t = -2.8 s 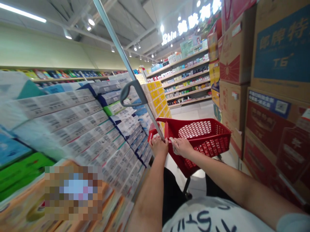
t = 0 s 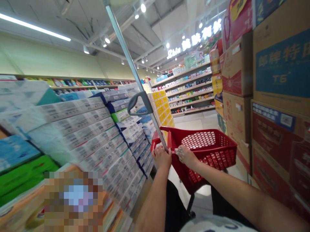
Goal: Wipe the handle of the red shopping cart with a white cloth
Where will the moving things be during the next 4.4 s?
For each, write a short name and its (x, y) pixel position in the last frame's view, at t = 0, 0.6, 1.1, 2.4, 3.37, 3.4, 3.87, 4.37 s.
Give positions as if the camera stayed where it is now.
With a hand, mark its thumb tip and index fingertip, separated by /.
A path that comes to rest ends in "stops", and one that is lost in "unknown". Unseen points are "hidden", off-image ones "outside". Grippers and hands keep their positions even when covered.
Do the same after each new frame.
white cloth: (179, 153) (184, 153) (187, 151) (193, 152) (187, 153) (189, 154) (179, 154) hidden
left hand: (169, 149)/(166, 149) (169, 149)/(166, 149) (170, 149)/(167, 149) (170, 148)/(167, 148) (170, 149)/(167, 149) (170, 149)/(167, 150) (170, 149)/(165, 147) (187, 154)/(186, 146)
right hand: (180, 152)/(176, 150) (186, 156)/(180, 152) (190, 156)/(182, 150) (196, 154)/(190, 150) (189, 158)/(182, 151) (191, 158)/(184, 151) (182, 159)/(175, 150) (182, 155)/(178, 149)

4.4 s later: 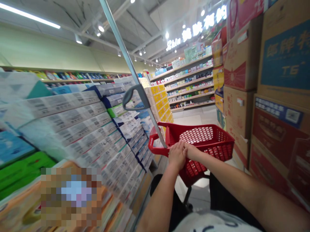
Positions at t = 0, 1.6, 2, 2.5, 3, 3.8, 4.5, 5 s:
white cloth: hidden (178, 151) (175, 154) (169, 152) (169, 151) (169, 150) hidden hidden
red shopping cart: (196, 148) (188, 148) (188, 150) (188, 150) (190, 149) stops
left hand: (186, 149)/(185, 141) (177, 150)/(176, 148) (174, 151)/(174, 149) (168, 150)/(169, 145) (169, 142)/(171, 138) (171, 148)/(171, 142) (174, 150)/(176, 142) (169, 136)/(170, 134)
right hand: (181, 151)/(176, 144) (187, 151)/(187, 148) (192, 155)/(185, 148) (193, 157)/(185, 148) (192, 158)/(186, 146) (192, 156)/(187, 146) stops

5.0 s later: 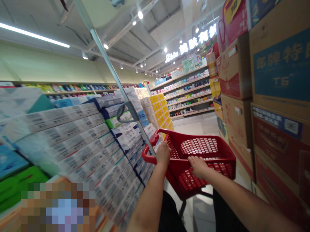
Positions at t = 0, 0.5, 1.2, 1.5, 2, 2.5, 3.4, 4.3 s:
white cloth: hidden (172, 157) (168, 154) (174, 158) (181, 159) (188, 161) (189, 168) (186, 167)
left hand: (168, 148)/(169, 147) (170, 161)/(171, 155) (173, 165)/(177, 158) (176, 165)/(180, 159) (179, 165)/(182, 158) (184, 166)/(186, 162) (187, 174)/(188, 171) (183, 172)/(184, 169)

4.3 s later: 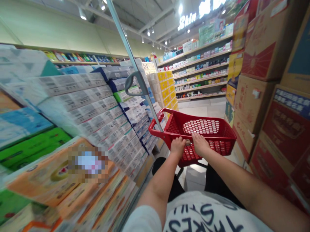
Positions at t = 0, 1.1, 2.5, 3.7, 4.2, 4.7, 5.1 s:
white cloth: (187, 142) (185, 143) (188, 140) (184, 145) (187, 139) (187, 136) (186, 144)
left hand: (184, 146)/(184, 144) (181, 147)/(182, 145) (185, 148)/(190, 143) (183, 139)/(184, 136) (186, 142)/(187, 135) (181, 137)/(182, 130) (180, 136)/(180, 137)
right hand: (197, 144)/(192, 135) (198, 145)/(193, 135) (197, 145)/(193, 135) (186, 146)/(183, 135) (189, 138)/(187, 137) (187, 138)/(184, 132) (191, 146)/(183, 143)

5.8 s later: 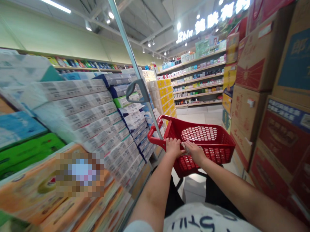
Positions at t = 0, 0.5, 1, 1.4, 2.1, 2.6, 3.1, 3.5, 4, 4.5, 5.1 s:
white cloth: (186, 148) (185, 150) (185, 150) (188, 151) (189, 153) (190, 154) (191, 154) (193, 153) (190, 154) (188, 143) (189, 140)
right hand: (191, 149)/(183, 143) (194, 155)/(183, 150) (190, 156)/(182, 153) (192, 159)/(184, 155) (193, 160)/(185, 156) (193, 163)/(186, 159) (192, 164)/(185, 160) (193, 163)/(186, 159) (194, 164)/(186, 158) (193, 154)/(186, 145) (192, 152)/(185, 140)

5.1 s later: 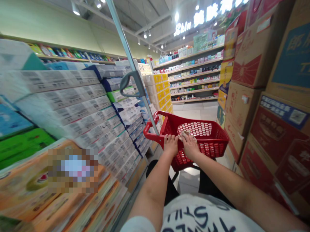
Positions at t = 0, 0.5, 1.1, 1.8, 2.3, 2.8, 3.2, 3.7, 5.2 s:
white cloth: (185, 135) (184, 136) (188, 135) (188, 135) (188, 135) (195, 135) (192, 138) (183, 137) (187, 137)
red shopping cart: (189, 140) (189, 140) (188, 140) (187, 139) (186, 138) (185, 138) (184, 140) (182, 139) (182, 139)
left hand: (176, 144)/(178, 137) (176, 145)/(178, 137) (176, 144)/(177, 137) (173, 141)/(174, 133) (173, 142)/(174, 133) (173, 142)/(175, 133) (170, 143)/(170, 136) (172, 146)/(174, 136) (174, 146)/(175, 136)
right hand: (187, 146)/(181, 135) (189, 146)/(182, 136) (189, 146)/(185, 136) (191, 147)/(186, 136) (189, 146)/(186, 135) (200, 142)/(193, 136) (196, 144)/(190, 139) (191, 146)/(181, 138) (192, 143)/(184, 137)

